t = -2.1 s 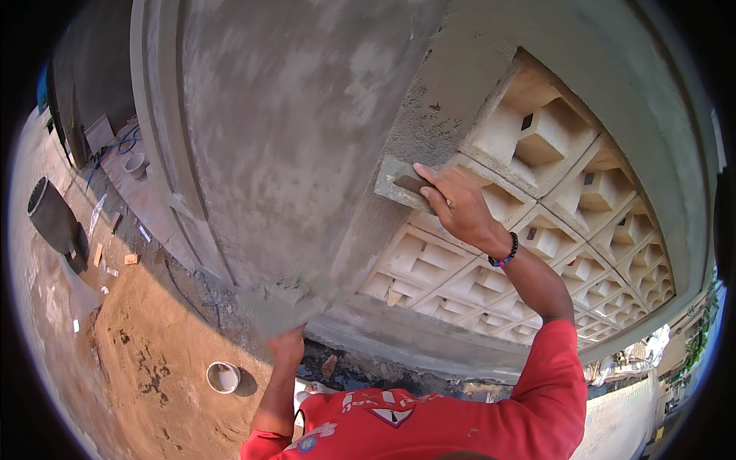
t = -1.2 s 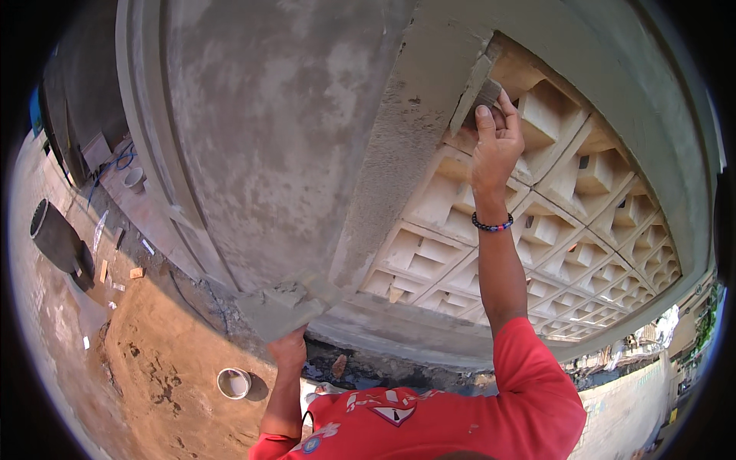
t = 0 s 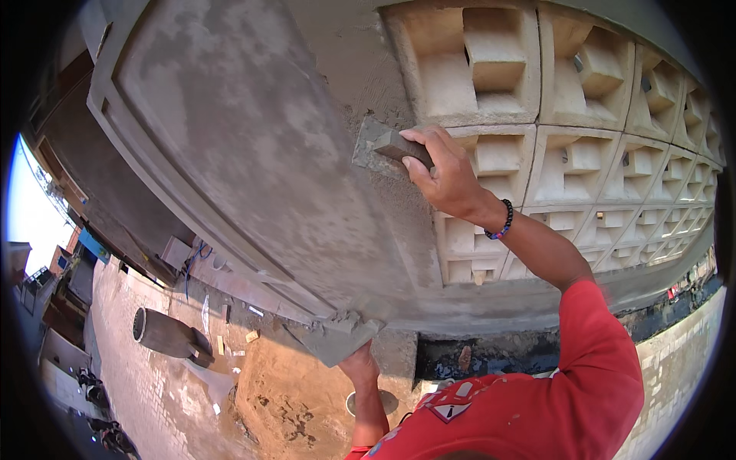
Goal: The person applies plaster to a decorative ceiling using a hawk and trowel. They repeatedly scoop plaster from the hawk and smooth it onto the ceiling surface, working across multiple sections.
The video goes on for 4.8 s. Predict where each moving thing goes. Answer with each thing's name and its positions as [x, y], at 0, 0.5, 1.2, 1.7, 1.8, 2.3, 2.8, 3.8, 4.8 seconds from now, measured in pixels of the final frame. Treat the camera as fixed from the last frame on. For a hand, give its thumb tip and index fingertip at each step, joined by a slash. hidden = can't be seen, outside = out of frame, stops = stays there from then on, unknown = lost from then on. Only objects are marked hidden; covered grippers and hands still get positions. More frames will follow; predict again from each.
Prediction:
small rectangular plastering trowel: [386, 149] [416, 98] [383, 26] [407, 189] [420, 154] [412, 50] [437, 170] [433, 125] [440, 173]
right hand: [415, 154]/[410, 126] [427, 108]/[429, 77] [419, 30]/outside [438, 177]/[412, 159] [445, 150]/[433, 122] [426, 54]/[424, 30] [452, 169]/[451, 143] [448, 136]/[441, 105] [454, 175]/[450, 148]

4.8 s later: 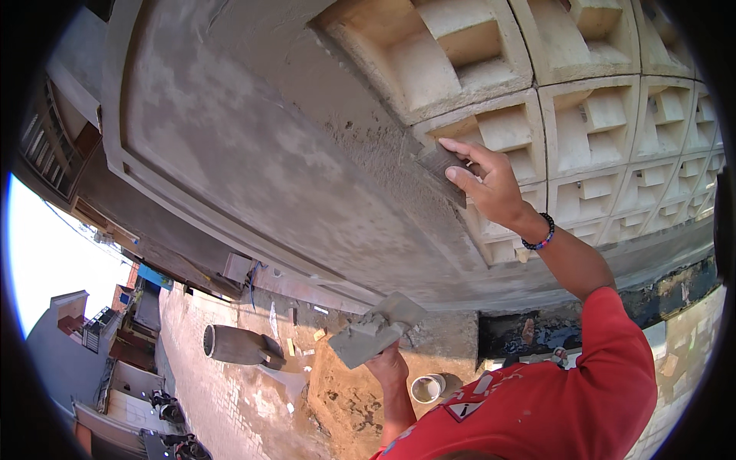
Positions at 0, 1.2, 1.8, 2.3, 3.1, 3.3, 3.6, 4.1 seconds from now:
small rectangular plastering trowel: [437, 169] [421, 119] [486, 145] [526, 230] [597, 241] [597, 247] [600, 257] [619, 260]
large flat rectangular plaster hawk: [376, 329] [367, 347] [374, 332] [460, 271] [504, 252] [518, 253] [537, 245] [552, 238]
left hand: [395, 332]/[372, 322] [387, 351]/[360, 338] [404, 328]/[376, 316] [489, 281]/[471, 265] [511, 272]/[511, 259] [525, 275]/[523, 264] [548, 266]/[541, 254] [561, 258]/[553, 243]
right hand: [452, 168]/[442, 139] [450, 124]/[416, 109] [508, 153]/[477, 125] [535, 258]/[549, 213] [610, 235]/[596, 217] [608, 237]/[593, 220] [613, 248]/[597, 231] [635, 258]/[610, 255]

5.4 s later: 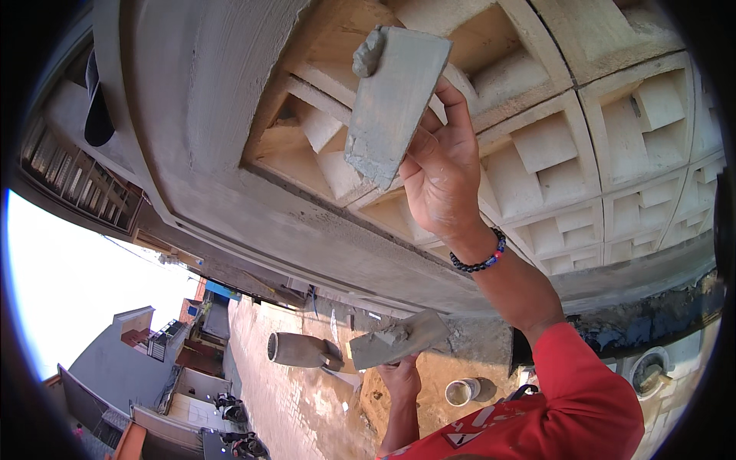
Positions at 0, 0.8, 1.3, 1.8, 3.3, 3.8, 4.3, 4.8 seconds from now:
small rectangular plastering trowel: [396, 103] [281, 114] [255, 166] [292, 117] [374, 295] [417, 335] [412, 314] [403, 329]
large flat rectangular plaster hawk: [399, 339] [363, 361] [353, 367] [354, 365] [350, 333] [373, 327] [374, 331] [344, 354]
left hand: [416, 348]/[400, 335] [379, 367]/[365, 358] [368, 374]/[354, 362] [368, 372]/[356, 360] [366, 335]/[351, 328] [391, 334]/[382, 326] [384, 324]/[368, 316] [358, 352]/[332, 351]
right hand: [412, 124]/[425, 75] [282, 129]/[322, 86] [261, 181]/[281, 148] [309, 103]/[333, 66] [381, 306]/[378, 268] [422, 346]/[406, 332] [429, 331]/[419, 320] [418, 334]/[397, 341]

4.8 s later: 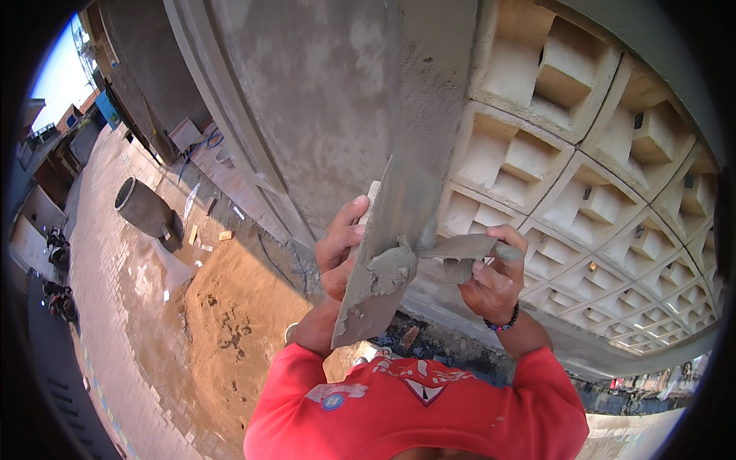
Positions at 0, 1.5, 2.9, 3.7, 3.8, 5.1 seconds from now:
small rectangular plastering trowel: [462, 252] [531, 9] [588, 34] [579, 13] [568, 4] [627, 47]
large flat rectangular plaster hawk: [385, 251] [371, 260] [387, 247] [408, 252] [410, 252] [405, 258]
left hand: [398, 256]/[379, 239] [376, 256]/[363, 243] [396, 248]/[382, 229] [420, 255]/[411, 239] [419, 254]/[410, 237] [411, 255]/[405, 240]
right hand: [460, 265]/[470, 263] [551, 34]/[540, 25] [596, 62]/[592, 53] [606, 37]/[597, 15] [596, 26]/[589, 4] [628, 67]/[625, 60]

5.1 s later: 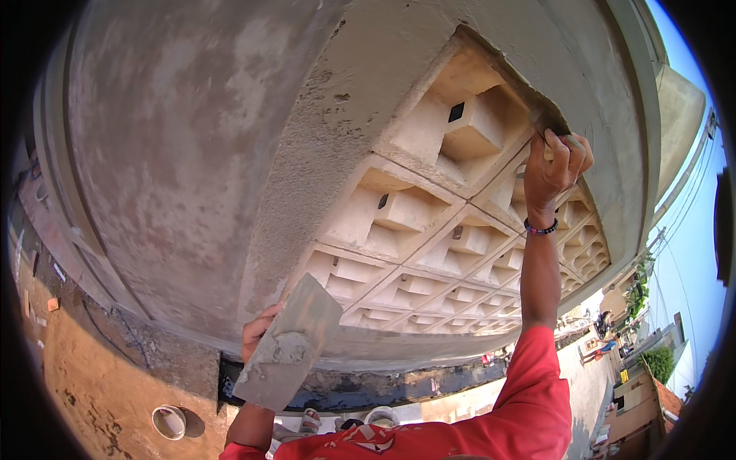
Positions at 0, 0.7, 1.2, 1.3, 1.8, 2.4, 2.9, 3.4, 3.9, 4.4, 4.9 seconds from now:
small rectangular plastering trowel: [549, 121] [520, 77] [570, 161] [565, 163] [511, 68] [534, 95] [580, 172] [560, 123] [614, 117] [562, 146] [571, 154]
large flat rectangular plaster hawk: [287, 343] [285, 338] [288, 337] [290, 335] [294, 338] [295, 338] [309, 336] [327, 340] [332, 340] stops
left hand: [294, 339]/[278, 321] [272, 334]/[277, 318] [293, 331]/[282, 316] [298, 329]/[285, 314] [300, 335]/[290, 317] [298, 336]/[291, 317] [318, 338]/[307, 317] [324, 334]/[324, 319] [337, 337]/[328, 319] [337, 341]/[325, 322] [343, 340]/[330, 321]
right hand: [539, 134]/[546, 133] [507, 103]/[516, 99] [557, 176]/[567, 176] [549, 177]/[559, 178] [503, 101]/[508, 95] [523, 120]/[533, 116] [573, 186]/[581, 184] [576, 141]/[579, 122] [608, 132]/[620, 122] [553, 162]/[564, 162] [561, 168]/[573, 167]

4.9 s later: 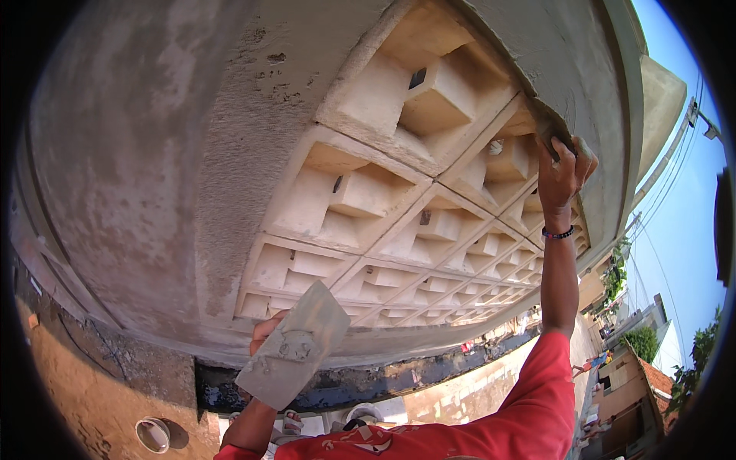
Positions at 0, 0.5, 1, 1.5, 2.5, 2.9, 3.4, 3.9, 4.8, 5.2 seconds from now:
small rectangular plastering trowel: [552, 127] [521, 77] [559, 158] [542, 114] [540, 112] [555, 149] [526, 119] [545, 128] [575, 196] [488, 279]
large flat rectangular plaster hawk: [293, 344] [293, 344] [303, 343] [302, 352] [322, 350] [319, 351] [318, 353] [327, 350] [350, 328] [366, 307]
left hand: [302, 344]/[286, 323] [296, 342]/[288, 324] [310, 341]/[301, 325] [305, 351]/[295, 331] [333, 350]/[316, 331] [330, 351]/[312, 328] [326, 357]/[309, 336] [334, 352]/[318, 331] [354, 356]/[347, 339] [379, 341]/[373, 323]
right hand: [541, 143]/[555, 140] [515, 104]/[528, 99] [544, 167]/[558, 167] [531, 130]/[543, 129] [529, 129]/[542, 125] [542, 159]/[556, 159] [517, 141]/[532, 135] [537, 145]/[553, 140] [573, 207]/[586, 202] [501, 287]/[497, 266]

